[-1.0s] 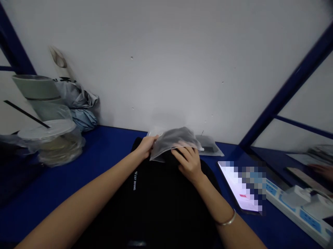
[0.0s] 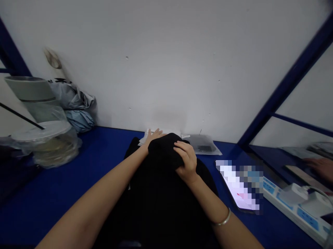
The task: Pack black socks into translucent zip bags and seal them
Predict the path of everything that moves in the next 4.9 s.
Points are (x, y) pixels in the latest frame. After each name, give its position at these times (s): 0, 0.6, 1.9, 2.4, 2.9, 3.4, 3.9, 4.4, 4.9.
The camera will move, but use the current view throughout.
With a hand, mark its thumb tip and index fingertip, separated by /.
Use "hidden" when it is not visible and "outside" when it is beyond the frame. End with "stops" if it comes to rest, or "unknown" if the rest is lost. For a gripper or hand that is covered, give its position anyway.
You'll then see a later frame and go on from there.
black fabric garment with white lettering: (166, 151) (175, 149) (168, 167) (177, 182) (169, 172) (161, 176) (161, 178) (161, 189) (163, 189)
right hand: (178, 157)/(172, 149) (184, 140)/(179, 138) (203, 132)/(187, 136) (175, 147)/(175, 146) (203, 136)/(201, 136) (194, 140)/(196, 134) (207, 149)/(209, 144) (197, 154)/(193, 149) (204, 162)/(199, 150)

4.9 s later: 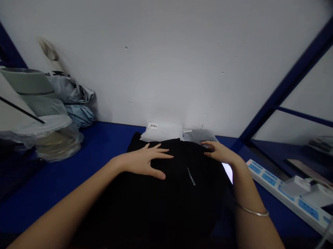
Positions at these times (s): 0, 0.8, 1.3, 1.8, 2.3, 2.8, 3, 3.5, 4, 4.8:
black fabric garment with white lettering: (166, 181) (167, 186) (163, 189) stops
translucent zip bag: (200, 136) (200, 136) (200, 136) (201, 137) (203, 136) (179, 127) (169, 126) (171, 128) (161, 126) (158, 128)
black fabric garment: (200, 138) (200, 138) (199, 137) (199, 136) (201, 135) (178, 127) (169, 125) (170, 128) (160, 126) (160, 130)
left hand: (163, 179)/(174, 158) (199, 189)/(195, 159) (202, 199)/(206, 168) (177, 147)/(183, 148) (169, 147)/(173, 148) (175, 137)/(161, 123) (163, 129)/(164, 127) (151, 124)/(143, 125) (170, 135)/(173, 127) (159, 130)/(163, 131)
right hand: (206, 155)/(202, 144) (195, 155)/(191, 154) (188, 128)/(186, 128) (200, 142)/(204, 133) (204, 140)/(202, 136) (186, 129)/(180, 123) (178, 130)/(179, 119) (187, 126)/(187, 125) (178, 132)/(177, 124) (178, 130)/(173, 128)

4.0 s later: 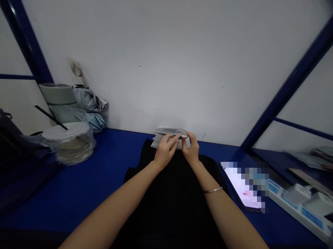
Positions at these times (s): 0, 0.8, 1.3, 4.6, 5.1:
black fabric garment: (174, 133) (174, 137) (180, 133) (172, 145) (183, 159)
left hand: (178, 142)/(181, 134) (167, 137)/(170, 138) (162, 137)/(164, 138) unknown
right hand: (184, 139)/(184, 132) (184, 137)/(180, 135) (202, 135)/(200, 138) (202, 130)/(191, 131) (204, 134)/(204, 138)

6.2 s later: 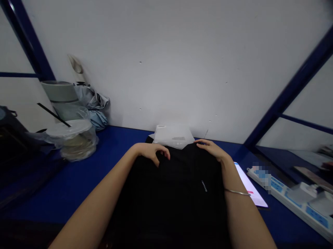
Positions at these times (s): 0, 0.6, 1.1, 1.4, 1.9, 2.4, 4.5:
black fabric garment: (177, 167) (181, 165) (187, 168) (181, 177) (179, 180) (179, 177) (178, 171)
left hand: (158, 167)/(168, 161) (166, 152)/(165, 154) (169, 146)/(169, 150) (165, 154)/(168, 154) (159, 170)/(162, 162) (160, 162)/(158, 154) (151, 149)/(147, 148)
right hand: (196, 145)/(193, 143) (205, 142)/(203, 142) (217, 146)/(210, 142) (209, 157)/(206, 161) (212, 151)/(209, 158) (208, 153)/(211, 153) (207, 160)/(219, 171)

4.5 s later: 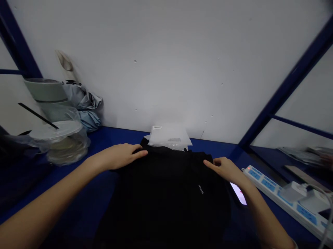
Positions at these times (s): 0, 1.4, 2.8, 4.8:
black fabric garment: (174, 174) (172, 165) (170, 157) (174, 151)
left hand: (146, 152)/(143, 151) (160, 151)/(155, 151) (168, 157)/(170, 147) (164, 147)/(173, 142)
right hand: (204, 162)/(215, 173) (197, 155)/(201, 156) (194, 161)/(175, 151) (178, 164)/(170, 167)

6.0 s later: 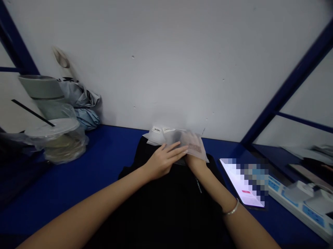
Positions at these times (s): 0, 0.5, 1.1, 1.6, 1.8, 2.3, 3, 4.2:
translucent zip bag: (186, 144) (178, 141) (180, 140) (177, 141) (176, 140) (175, 141) (206, 144) (209, 147)
black fabric garment: hidden (176, 144) (180, 141) (176, 141) (176, 140) (175, 141) (204, 144) (209, 148)
left hand: (170, 158)/(189, 153) (159, 145)/(167, 137) (164, 150)/(169, 148) (166, 149)/(168, 154) (162, 144)/(161, 150) (160, 140)/(159, 145) (167, 149)/(159, 154) (151, 181)/(153, 183)

